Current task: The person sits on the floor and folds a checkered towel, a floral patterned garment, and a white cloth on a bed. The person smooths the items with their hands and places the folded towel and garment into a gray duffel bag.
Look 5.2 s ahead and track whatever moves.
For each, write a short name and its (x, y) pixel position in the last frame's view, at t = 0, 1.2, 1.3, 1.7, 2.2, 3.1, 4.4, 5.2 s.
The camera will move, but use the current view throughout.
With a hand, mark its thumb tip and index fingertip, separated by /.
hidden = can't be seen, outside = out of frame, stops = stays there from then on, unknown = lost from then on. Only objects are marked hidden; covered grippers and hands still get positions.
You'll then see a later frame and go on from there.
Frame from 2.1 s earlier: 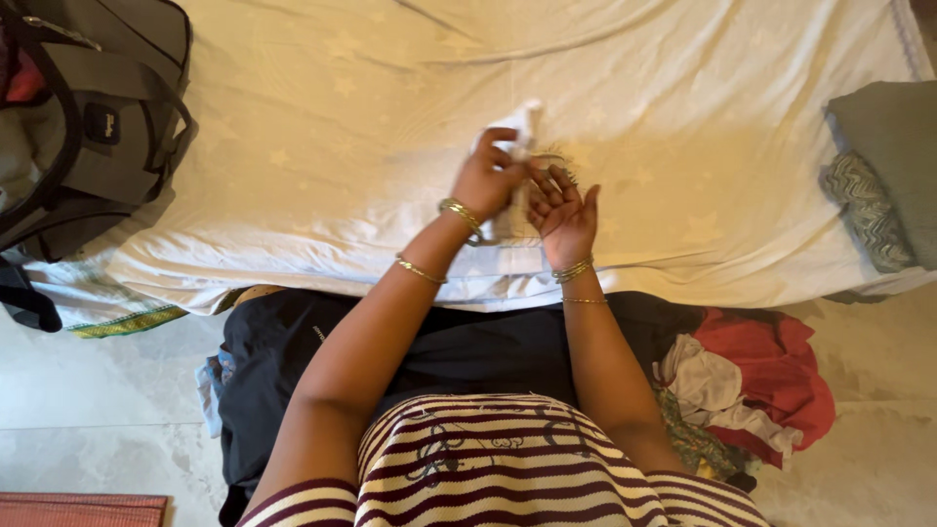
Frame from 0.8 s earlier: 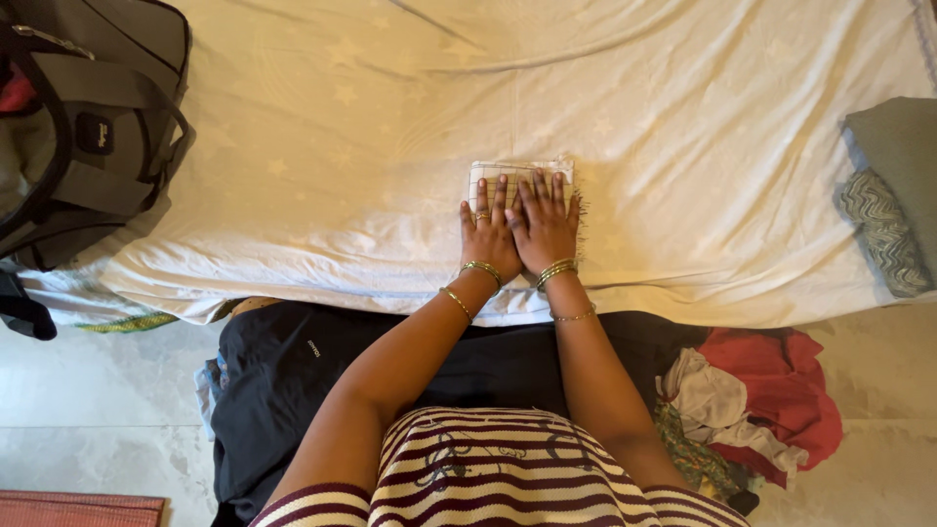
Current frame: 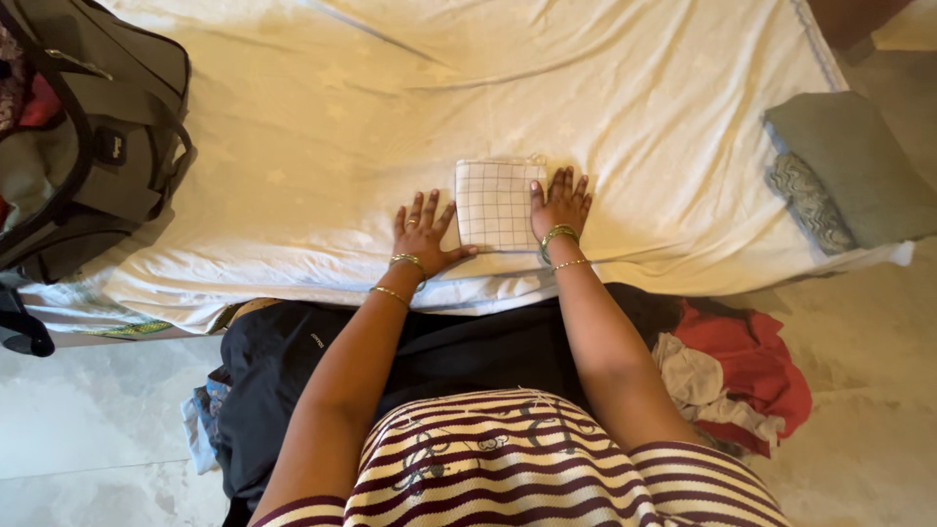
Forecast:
white checkered towel: (499, 205) (499, 205) (499, 205) (504, 198) (422, 206) hidden hidden hidden
right hand: (535, 183)/(564, 168) (499, 154)/(527, 138) (516, 161)/(545, 144) (556, 198)/(565, 193) (555, 209)/(563, 205) (563, 215)/(572, 201) (561, 211)/(574, 188) (672, 275)/(648, 254)

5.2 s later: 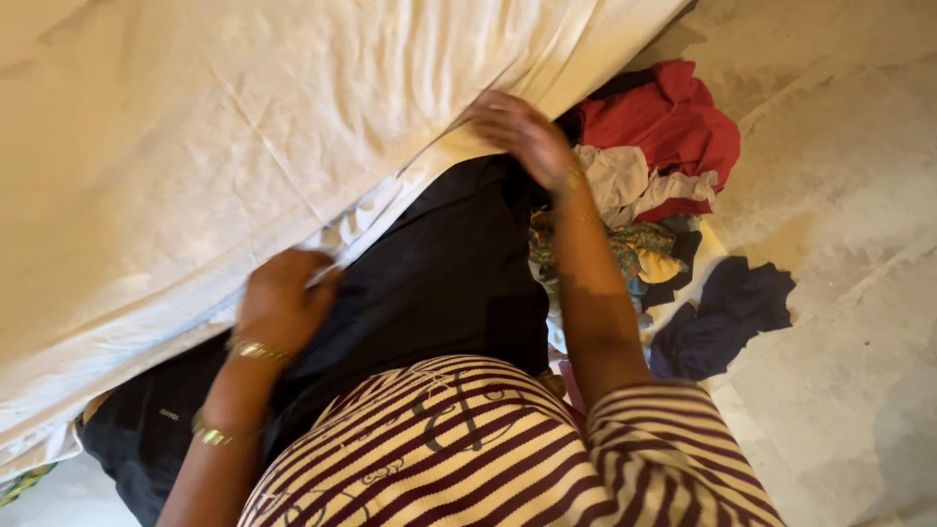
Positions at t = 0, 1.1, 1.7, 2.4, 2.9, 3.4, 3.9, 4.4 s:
green floral blouse with yellow lining: (630, 252) (620, 89) (128, 243) (142, 210) (191, 237) (199, 242) (191, 261) (176, 248)
left hand: (338, 274)/(330, 267) (294, 343)/(295, 334) (128, 326)/(109, 331) (151, 302)/(130, 304) (158, 293)/(79, 290) (291, 256)/(207, 187) (203, 281)/(157, 196) (87, 371)/outside
right hand: (517, 115)/(486, 98) (545, 67)/(589, 17) (292, 198)/(281, 171) (206, 55)/(199, 29) (342, 94)/(342, 95) (268, 210)/(273, 209) (269, 216)/(264, 161) (282, 202)/(251, 168)

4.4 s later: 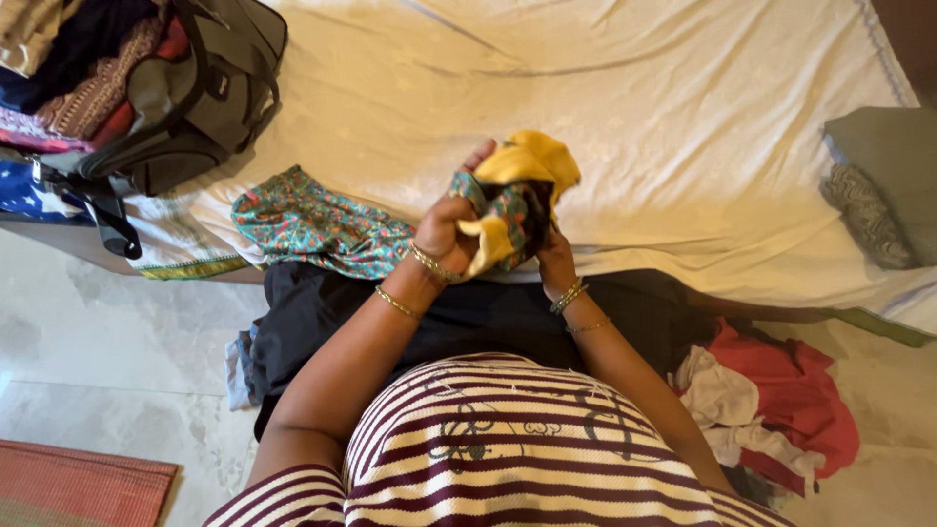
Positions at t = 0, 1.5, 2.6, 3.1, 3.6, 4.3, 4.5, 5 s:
green floral blouse with yellow lining: (461, 220) (463, 248) (450, 248) (452, 248) (467, 246) (500, 257) (499, 258) (490, 230)
left hand: (474, 216)/(493, 142) (469, 214)/(460, 198) (509, 249)/(514, 238) (511, 269)/(509, 278) (480, 202)/(464, 200) (465, 324)/(456, 275) (441, 308)/(423, 275) (327, 230)/(314, 202)
right hand: (530, 239)/(530, 212) (568, 208)/(563, 189) (544, 243)/(530, 188) (564, 239)/(530, 198) (568, 209)/(601, 193) (680, 217)/(668, 209) (686, 218)/(673, 208) (705, 213)/(722, 206)

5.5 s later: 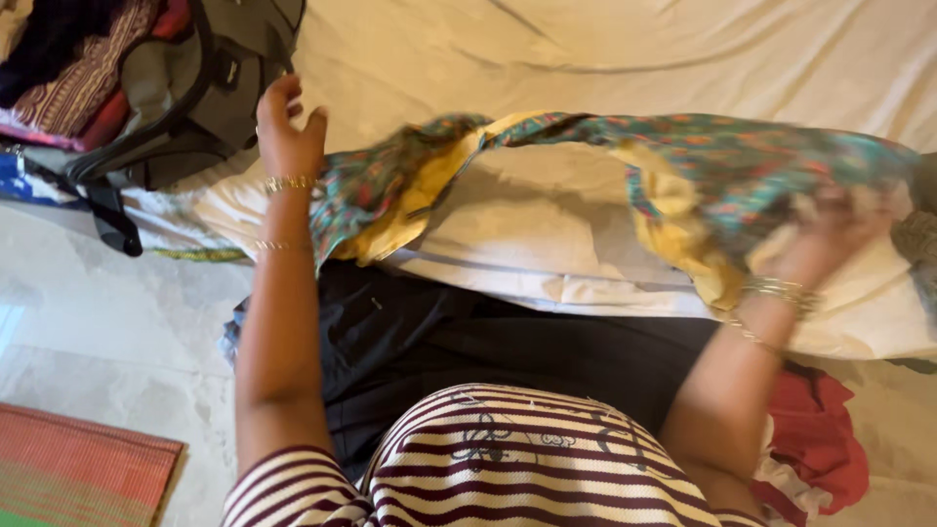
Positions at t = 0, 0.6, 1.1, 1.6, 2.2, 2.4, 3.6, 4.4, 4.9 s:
green floral blouse with yellow lining: (564, 135) (557, 141) (510, 179) (507, 181) (564, 92) (574, 76) (528, 221) (532, 185) (532, 186)
left hand: (329, 111)/(305, 77) (381, 219)/(388, 197) (277, 142)/(305, 123) (362, 179)/(307, 168) (281, 2)/(280, 3) (280, 62)/(260, 37) (306, 148)/(277, 137) (505, 240)/(514, 231) (509, 242)/(513, 238)
right hand: (835, 196)/(875, 193) (654, 245)/(678, 226) (712, 240)/(715, 232) (725, 232)/(758, 228) (866, 143)/(882, 127) outside (796, 253)/(785, 235) (542, 244)/(560, 212) (553, 239)/(563, 220)

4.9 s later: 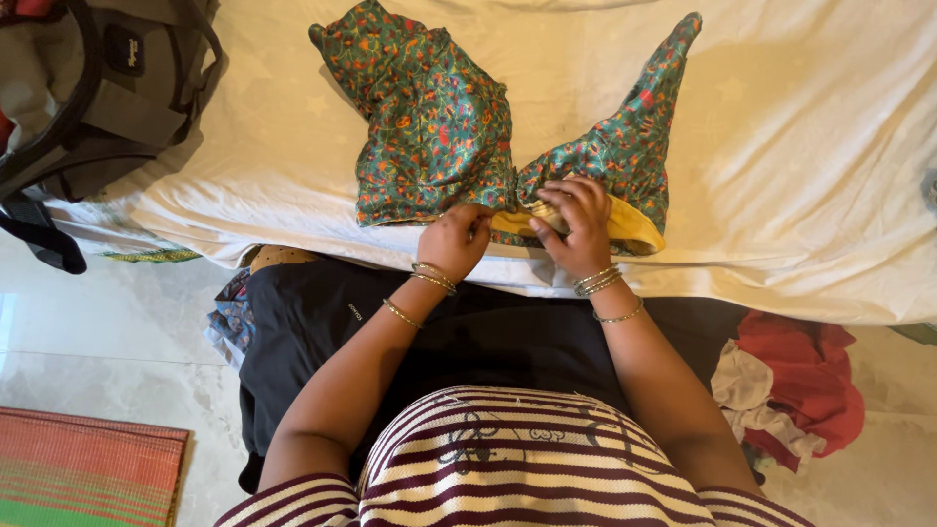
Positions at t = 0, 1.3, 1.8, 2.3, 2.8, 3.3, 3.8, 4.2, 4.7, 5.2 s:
left hand: (485, 221)/(489, 216) (496, 196)/(495, 210) (513, 213)/(520, 222) (516, 218)/(516, 221) (518, 210)/(513, 222) (522, 215)/(517, 224) (517, 209)/(513, 219) (511, 209)/(508, 214) (518, 215)/(516, 221) (511, 210)/(505, 223)
right hand: (533, 217)/(543, 194) (547, 196)/(550, 196) (555, 185)/(570, 160) (562, 191)/(563, 176) (542, 214)/(536, 199) (538, 213)/(528, 197) (538, 214)/(528, 198) (539, 212)/(527, 195) (536, 214)/(524, 198) (527, 220)/(521, 208)

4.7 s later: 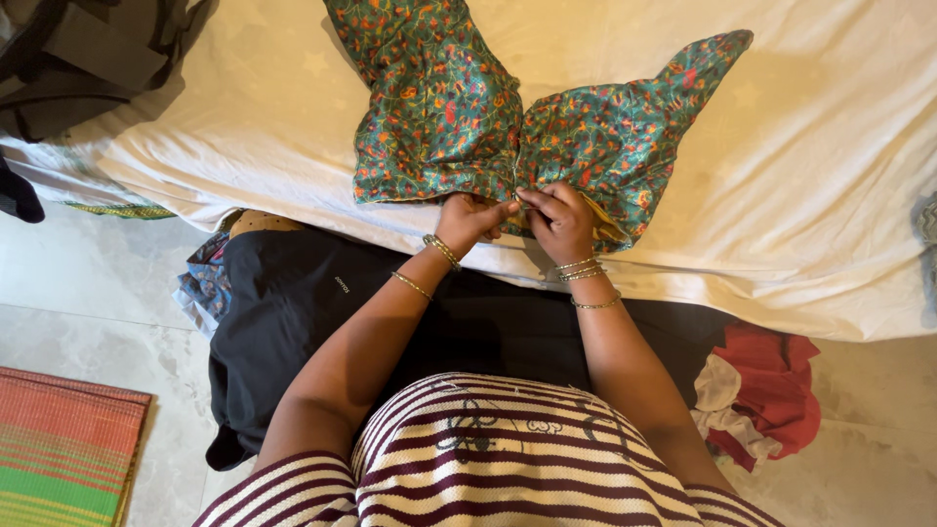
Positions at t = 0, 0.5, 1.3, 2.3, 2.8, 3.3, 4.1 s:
right hand: (530, 206)/(520, 189) (521, 211)/(516, 199) (525, 229)/(529, 218) (518, 200)/(529, 182) (520, 200)/(532, 201) stops

